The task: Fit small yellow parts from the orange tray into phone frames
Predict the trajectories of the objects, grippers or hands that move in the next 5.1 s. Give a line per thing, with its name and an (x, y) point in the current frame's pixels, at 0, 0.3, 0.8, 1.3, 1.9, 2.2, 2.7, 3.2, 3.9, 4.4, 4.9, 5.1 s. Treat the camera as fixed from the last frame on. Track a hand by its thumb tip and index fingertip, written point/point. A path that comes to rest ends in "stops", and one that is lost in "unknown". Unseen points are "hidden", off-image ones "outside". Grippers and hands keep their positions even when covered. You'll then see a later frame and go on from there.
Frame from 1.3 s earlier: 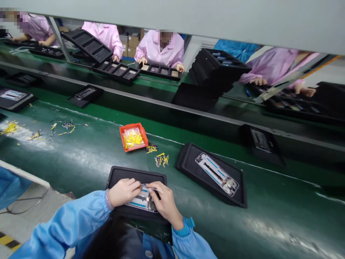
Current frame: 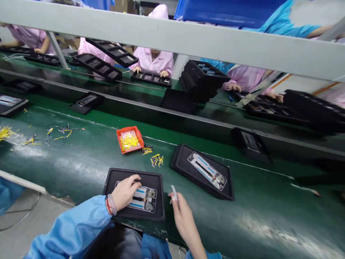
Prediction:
silver tweezers: (175, 194) (164, 197) (168, 198) (169, 198) (169, 197) (169, 196) (190, 197) (192, 187) (194, 177) (132, 222) (150, 151) (149, 150)
black tray with phone frame: (135, 195) (135, 195) (135, 195) (135, 195) (135, 195) (135, 198) (147, 198) (162, 166) (181, 125) stops
black tray with phone frame: (205, 171) (205, 171) (205, 171) (205, 171) (205, 171) (205, 171) (205, 171) (205, 171) (205, 171) (150, 206) (146, 203) (152, 194)
left hand: (131, 186)/(140, 186) (132, 186)/(139, 186) (135, 184)/(140, 186) (135, 184)/(141, 185) (135, 183)/(140, 185) (133, 183)/(139, 185) (135, 186)/(139, 177) (100, 198)/(104, 189) (100, 199)/(103, 189) (120, 187)/(123, 181) (118, 207)/(128, 204) (115, 209)/(126, 207)
right hand: (173, 196)/(168, 199) (160, 193)/(162, 199) (159, 196)/(164, 199) (160, 196)/(166, 198) (162, 195)/(165, 197) (162, 195)/(164, 196) (178, 192)/(180, 193) unknown

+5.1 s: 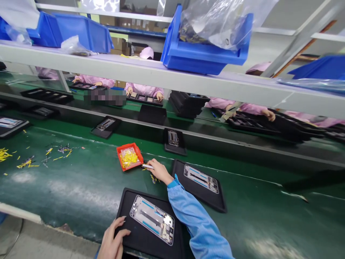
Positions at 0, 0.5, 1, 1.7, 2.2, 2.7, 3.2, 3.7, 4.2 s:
silver tweezers: (148, 166) (149, 166) (152, 166) (158, 159) (153, 163) (148, 168) (152, 163) (151, 162) (155, 163)
left hand: (116, 237)/(127, 233) (126, 219)/(134, 216) (129, 210)/(136, 210) (154, 164)/(151, 166) (146, 164)/(148, 165) (142, 167)/(147, 171) unknown
right hand: (149, 169)/(146, 169) (150, 169)/(147, 168) (150, 168)/(149, 168) (154, 162)/(155, 162) (151, 165)/(147, 163) (151, 171)/(146, 167) (156, 166)/(151, 163) stops

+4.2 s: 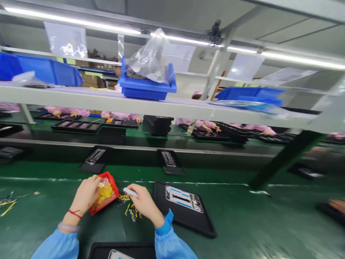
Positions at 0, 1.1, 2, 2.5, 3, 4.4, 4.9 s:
silver tweezers: (130, 192) (129, 193) (115, 178) (162, 232) hidden (149, 233) (150, 241)
black tray with phone frame: (121, 253) (121, 253) (121, 253) (121, 253) outside outside outside
small thin strip part: hidden (122, 191) hidden hidden hidden (129, 248) (125, 243)
left hand: (97, 186)/(103, 184) (118, 194)/(121, 195) (88, 178)/(94, 177) (107, 222)/(113, 223) outside outside (117, 252)/(127, 255)
right hand: (131, 195)/(123, 193) (125, 193)/(120, 194) (111, 182)/(110, 183) (154, 226)/(153, 231) unknown

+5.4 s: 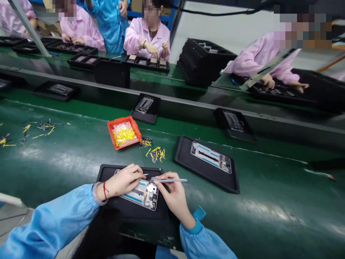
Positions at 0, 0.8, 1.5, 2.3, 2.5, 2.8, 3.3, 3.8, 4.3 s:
silver tweezers: (170, 181) (169, 181) (166, 182) (163, 183) (181, 182) (168, 174) (164, 181) stops
left hand: (139, 178)/(146, 180) (139, 178)/(146, 180) (142, 182)/(144, 183) (143, 185)/(143, 183) (144, 190)/(145, 182) (145, 189)/(145, 184) (140, 178)/(141, 180) stops
right hand: (156, 180)/(160, 180) (155, 180)/(160, 181) (155, 181)/(158, 182) (153, 182)/(154, 183) (165, 178)/(169, 178) (158, 175)/(163, 172) (153, 180)/(159, 179) stops

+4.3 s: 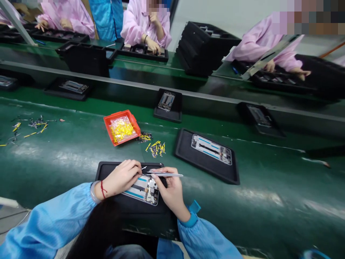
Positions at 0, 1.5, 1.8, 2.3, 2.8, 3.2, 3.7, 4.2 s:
left hand: (139, 172)/(139, 176) (134, 182)/(138, 180) (133, 182)/(138, 180) (135, 186)/(137, 182) (135, 183)/(137, 181) (135, 183)/(137, 181) (134, 181)/(139, 181) (136, 179)/(139, 180)
right hand: (154, 174)/(159, 173) (150, 176)/(150, 176) (150, 176)/(150, 175) (153, 175)/(154, 174) (151, 176)/(150, 176) (155, 177)/(155, 176) stops

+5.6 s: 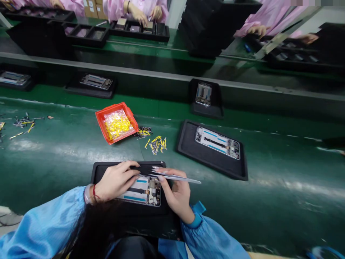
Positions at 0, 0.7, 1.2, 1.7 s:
silver tweezers: (176, 178) (165, 182) (156, 178) (178, 177)
right hand: (161, 176)/(163, 174) (153, 180)/(152, 182) (150, 179)/(145, 179) (164, 175)/(165, 171)

